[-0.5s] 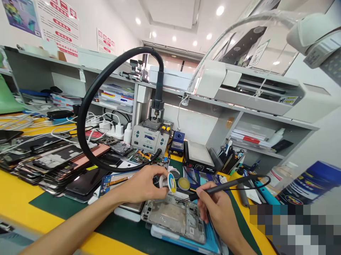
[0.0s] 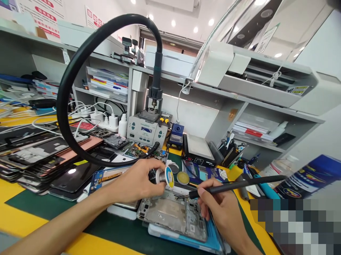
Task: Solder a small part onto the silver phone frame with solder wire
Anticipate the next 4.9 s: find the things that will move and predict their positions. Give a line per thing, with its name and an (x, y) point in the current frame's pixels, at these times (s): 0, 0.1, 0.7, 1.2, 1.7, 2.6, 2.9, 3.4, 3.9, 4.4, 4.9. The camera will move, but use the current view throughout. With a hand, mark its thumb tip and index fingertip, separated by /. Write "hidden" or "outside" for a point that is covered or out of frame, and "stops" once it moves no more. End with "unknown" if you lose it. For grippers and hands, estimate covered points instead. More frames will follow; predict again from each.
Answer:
white spool of solder wire: (164, 176) (164, 177) (165, 178) (165, 180) (165, 181) (166, 181) (166, 181) (164, 173) (166, 177) (167, 184) (168, 185)
black soldering iron: (214, 190) (214, 190) (216, 197) (215, 199) (215, 197) (216, 189) (215, 184) (223, 183) (218, 183) (216, 186) (214, 187)
left hand: (162, 184)/(168, 181) (162, 184)/(168, 182) (164, 184)/(169, 183) (163, 185)/(169, 183) (163, 188)/(169, 185) (165, 188)/(172, 184) (167, 188)/(171, 182) (166, 176)/(166, 172) (163, 185)/(169, 174) (164, 191)/(173, 183) (163, 190)/(176, 184)
right hand: (196, 183)/(198, 193) (196, 183)/(198, 193) (195, 190)/(197, 196) (196, 194)/(197, 197) (197, 190)/(198, 196) (197, 183)/(201, 193) (200, 178)/(202, 189) (206, 176)/(208, 184) (204, 186)/(204, 185) (201, 190)/(201, 189) (197, 189)/(197, 189)

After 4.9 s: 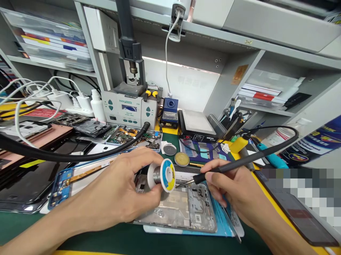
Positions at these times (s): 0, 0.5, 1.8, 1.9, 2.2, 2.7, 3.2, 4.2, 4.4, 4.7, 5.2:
left hand: (157, 183)/(174, 173) (160, 185)/(172, 176) (160, 184)/(170, 179) (160, 184)/(171, 178) (159, 181)/(169, 172) (161, 178)/(167, 168) stops
right hand: (201, 174)/(201, 173) (202, 175)/(201, 172) (202, 171)/(202, 171) (202, 171)/(202, 171) (201, 164)/(205, 175) (198, 159)/(205, 185) (197, 159)/(205, 185) (196, 158)/(205, 185) (197, 158)/(207, 187) (198, 158)/(207, 187) (202, 162)/(205, 176)

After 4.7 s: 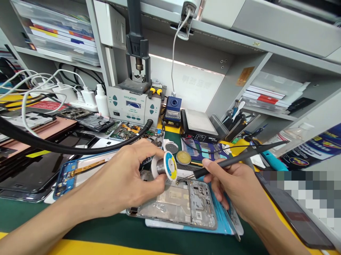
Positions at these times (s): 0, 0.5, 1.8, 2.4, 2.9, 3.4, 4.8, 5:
white spool of solder wire: (165, 166) (164, 167) (166, 170) (166, 170) (167, 170) (167, 170) (160, 147) (166, 146)
black soldering iron: (222, 165) (228, 166) (227, 167) (227, 168) (226, 168) (228, 168) (243, 161) (250, 158)
left hand: (164, 174)/(169, 167) (163, 174)/(170, 167) (162, 180)/(170, 176) (164, 179)/(171, 174) (163, 180)/(170, 176) (165, 179)/(167, 179) (167, 152)/(168, 145) (173, 151)/(173, 143)
right hand: (200, 157)/(208, 186) (205, 160)/(208, 174) (203, 168)/(205, 170) (204, 168)/(204, 169) (204, 168)/(205, 169) (205, 168)/(204, 168) (224, 154)/(214, 160) (236, 140)/(216, 140)

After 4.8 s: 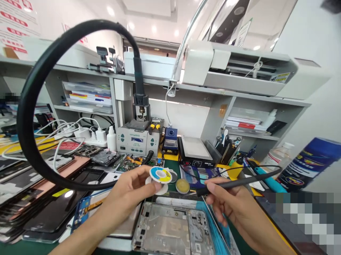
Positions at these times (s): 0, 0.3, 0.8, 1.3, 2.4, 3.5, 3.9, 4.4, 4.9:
white spool of solder wire: (159, 178) (163, 177) (170, 179) (177, 181) (173, 185) (150, 188) (154, 197) (156, 199) (158, 201)
black soldering iron: (224, 186) (229, 183) (228, 183) (224, 190) (231, 183) (217, 191) (215, 194) (215, 196) (215, 197)
right hand: (207, 180)/(205, 186) (214, 169)/(204, 168) (195, 169)/(194, 162) (187, 180)/(191, 168) (201, 176)/(199, 165) (206, 185)/(209, 193) (204, 189)/(208, 196) (202, 196)/(206, 198) (203, 197)/(206, 199)

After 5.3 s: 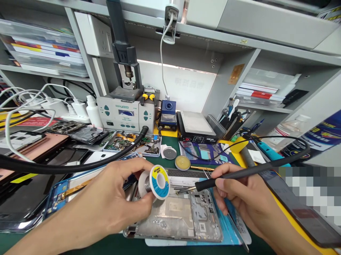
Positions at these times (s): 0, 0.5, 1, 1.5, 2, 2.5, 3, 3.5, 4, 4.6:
left hand: (151, 195)/(156, 186) (153, 196)/(158, 184) (153, 197)/(159, 185) (155, 198)/(161, 186) (154, 197)/(161, 183) (154, 193)/(159, 180) (155, 195)/(162, 181) (156, 193)/(163, 179) stops

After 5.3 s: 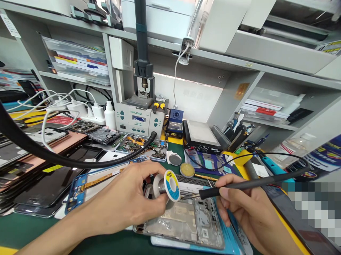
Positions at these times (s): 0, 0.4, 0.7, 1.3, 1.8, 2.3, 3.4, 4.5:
left hand: (163, 198)/(171, 184) (164, 198)/(172, 185) (165, 198)/(172, 186) (165, 197)/(172, 186) (165, 196)/(172, 186) (167, 201)/(171, 193) stops

